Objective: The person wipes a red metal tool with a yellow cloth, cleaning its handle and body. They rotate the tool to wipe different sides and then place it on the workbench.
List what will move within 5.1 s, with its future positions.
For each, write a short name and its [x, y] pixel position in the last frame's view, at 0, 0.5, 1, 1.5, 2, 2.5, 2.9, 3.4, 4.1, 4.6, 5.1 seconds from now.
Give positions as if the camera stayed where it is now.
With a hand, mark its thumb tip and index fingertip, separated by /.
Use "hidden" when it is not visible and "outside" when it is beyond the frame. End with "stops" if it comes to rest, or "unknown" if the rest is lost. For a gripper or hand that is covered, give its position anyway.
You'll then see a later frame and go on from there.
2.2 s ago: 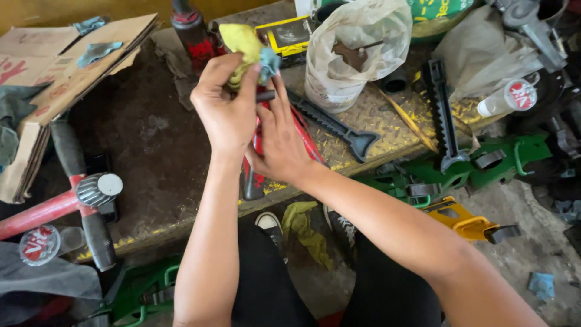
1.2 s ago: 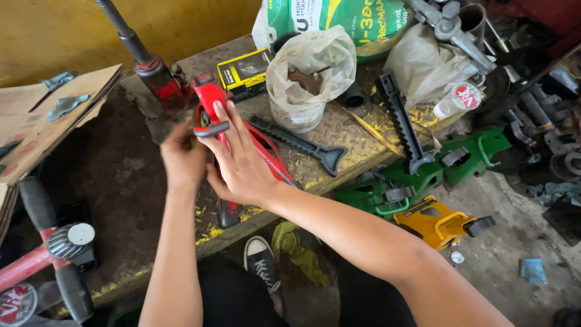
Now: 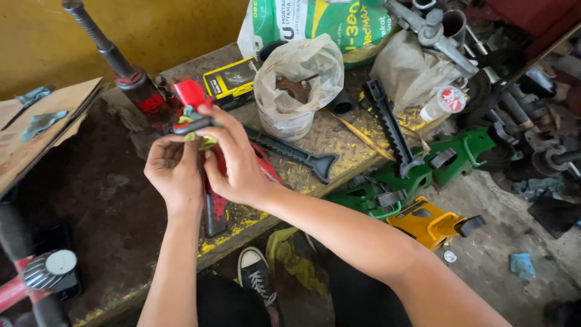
red metal jack stand: [218, 162] [218, 164] [216, 167] [215, 165] [218, 164] [217, 162] [216, 156] [212, 159] [206, 157] [204, 156] [205, 153]
yellow wiping cloth: [195, 130] [184, 126] hidden hidden hidden [195, 127] [199, 146] [202, 153] [193, 195] [189, 179] [196, 191]
left hand: [193, 138]/[187, 137] [187, 137]/[186, 127] [192, 145]/[196, 136] [197, 152]/[199, 142] [193, 142]/[203, 132] [200, 144]/[204, 130] [210, 156]/[206, 136] [217, 169]/[204, 147] [199, 195]/[198, 185] [194, 179]/[196, 174] [224, 204]/[209, 184]
right hand: [211, 154]/[201, 131] [211, 161]/[198, 139] [212, 168]/[208, 152] [211, 168]/[211, 153] [212, 166]/[212, 152] [210, 164]/[212, 145] [207, 165]/[209, 139] [196, 190]/[201, 136] [199, 170]/[193, 128] [200, 166]/[193, 127] [201, 165]/[192, 127]

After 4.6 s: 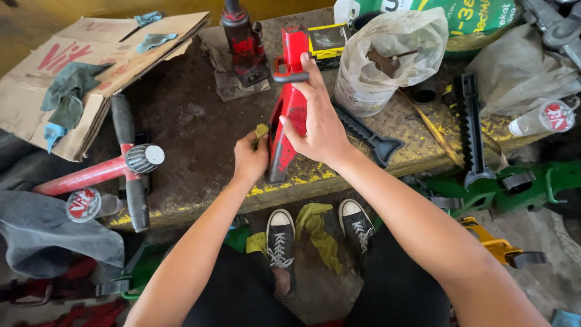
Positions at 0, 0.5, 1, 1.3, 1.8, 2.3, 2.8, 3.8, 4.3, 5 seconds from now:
red metal jack stand: [292, 109] [294, 106] [294, 108] [298, 108] [298, 107] [298, 106] [296, 106] [295, 101] [292, 102] [303, 104]
yellow wiping cloth: [261, 133] [270, 142] hidden hidden hidden hidden hidden [279, 104] [287, 99] [305, 82]
left hand: [265, 134]/[267, 130] [291, 161]/[282, 140] [281, 125]/[284, 115] [266, 93]/[285, 92] [257, 75]/[278, 67] [246, 72]/[284, 65] [257, 70]/[293, 66] [231, 80]/[284, 75] [267, 79]/[281, 78] [320, 108]/[275, 68]
right hand: [284, 118]/[294, 78] [286, 117]/[293, 78] [283, 116]/[295, 80] [283, 117]/[297, 82] [283, 117]/[298, 86] [289, 111]/[298, 85] [290, 112]/[297, 86] [287, 130]/[284, 83] [296, 113]/[292, 91] [315, 98]/[308, 68]

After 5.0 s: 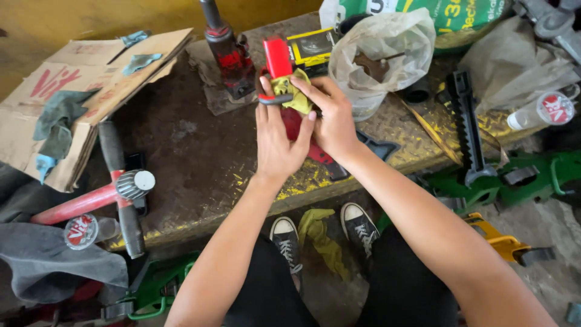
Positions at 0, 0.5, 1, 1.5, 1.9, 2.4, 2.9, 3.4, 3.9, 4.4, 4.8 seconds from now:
red metal jack stand: [293, 114] [289, 119] [294, 127] [298, 140] [299, 149] [293, 149] [294, 151] [301, 144] [298, 143] [299, 150] [302, 131]
yellow wiping cloth: [294, 91] [284, 65] [307, 80] [301, 83] [297, 92] [305, 105] [312, 116] [328, 146] [323, 158] [315, 146] [331, 167]
left hand: [311, 116]/[262, 80] [304, 124]/[259, 90] [311, 136]/[262, 94] [308, 145]/[269, 106] [314, 159]/[272, 118] [298, 155]/[266, 111] [296, 159]/[268, 113] [299, 146]/[273, 107] [301, 146]/[270, 115] [308, 155]/[276, 125] [308, 150]/[278, 136]
right hand: [306, 106]/[295, 77] [292, 74]/[295, 44] [309, 83]/[292, 75] [304, 87]/[296, 82] [305, 94]/[307, 104] [306, 113]/[299, 109] [319, 123]/[316, 116] [329, 154]/[328, 147] [326, 169]/[329, 146] [318, 165]/[315, 146] [334, 180]/[332, 169]

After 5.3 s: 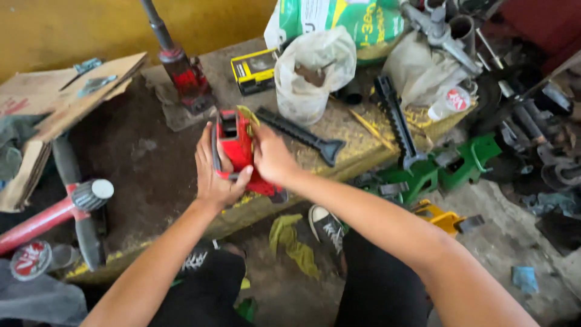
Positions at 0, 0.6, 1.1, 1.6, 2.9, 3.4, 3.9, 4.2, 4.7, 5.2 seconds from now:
yellow wiping cloth: [248, 118] [246, 127] [244, 128] [248, 131] [246, 106] [239, 122] [238, 131] [243, 125] [230, 118] [219, 111]
left hand: [253, 167]/[218, 128] [250, 163]/[210, 122] [248, 157]/[204, 122] [249, 155]/[203, 121] [248, 158]/[208, 121] [248, 158]/[212, 122] [247, 160]/[217, 124] [247, 160]/[219, 127] [249, 159]/[221, 126] [249, 160]/[214, 124]
right hand: [257, 143]/[249, 123] [255, 140]/[243, 119] [250, 144]/[242, 117] [248, 133]/[238, 122] [260, 101]/[256, 113] [241, 115]/[239, 132] [246, 134]/[236, 115] [247, 126]/[245, 117] [241, 107]/[242, 117] [241, 105]/[235, 113]

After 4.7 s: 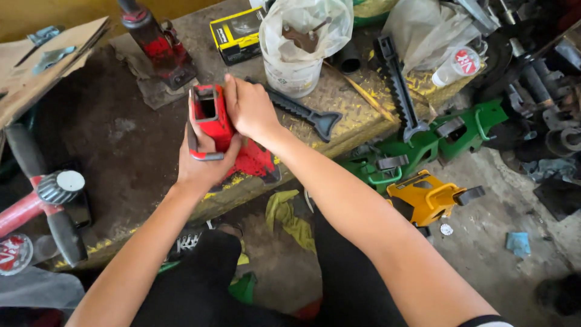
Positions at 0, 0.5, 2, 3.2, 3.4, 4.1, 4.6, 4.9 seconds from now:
yellow wiping cloth: [215, 92] [202, 84] [235, 107] [238, 93] [237, 99] [243, 107] [238, 112] [238, 113]
left hand: [239, 139]/[205, 102] [239, 140]/[196, 100] [235, 130]/[189, 95] [236, 131]/[185, 98] [236, 130]/[186, 97] [225, 122]/[183, 97] [229, 123]/[189, 95] [227, 123]/[189, 94]
right hand: [227, 78]/[229, 90] [226, 76]/[220, 86] [238, 79]/[218, 97] [244, 69]/[234, 87] [238, 93]/[229, 96] [248, 98]/[250, 102] [240, 88]/[219, 94] [228, 95]/[224, 92]

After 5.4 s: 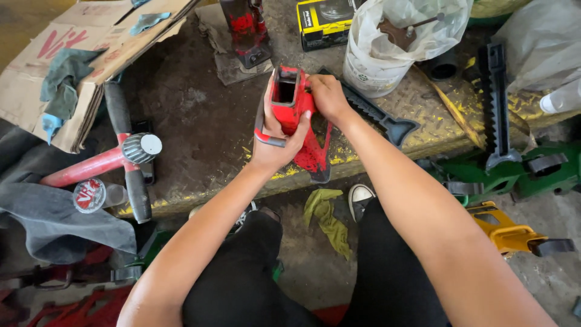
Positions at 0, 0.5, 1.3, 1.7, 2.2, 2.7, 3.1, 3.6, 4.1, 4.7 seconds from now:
yellow wiping cloth: [311, 103] [311, 104] [327, 140] [333, 110] [312, 65] [307, 87] [315, 83] [318, 73] [318, 68] [302, 84]
left hand: [307, 114]/[273, 74] [309, 117]/[277, 74] [308, 114]/[287, 79] [310, 118]/[280, 77] [308, 122]/[278, 76] [309, 125]/[276, 78] [312, 128]/[276, 78] [307, 125]/[271, 77] [310, 134]/[274, 72] [306, 134]/[279, 74]
right hand: [313, 77]/[305, 82] [314, 85]/[297, 78] [330, 155]/[335, 136] [334, 113]/[338, 101] [316, 72]/[315, 76] [308, 88]/[313, 87] [312, 89]/[315, 81] [304, 104]/[307, 69] [316, 80]/[320, 81] [301, 118]/[314, 89]

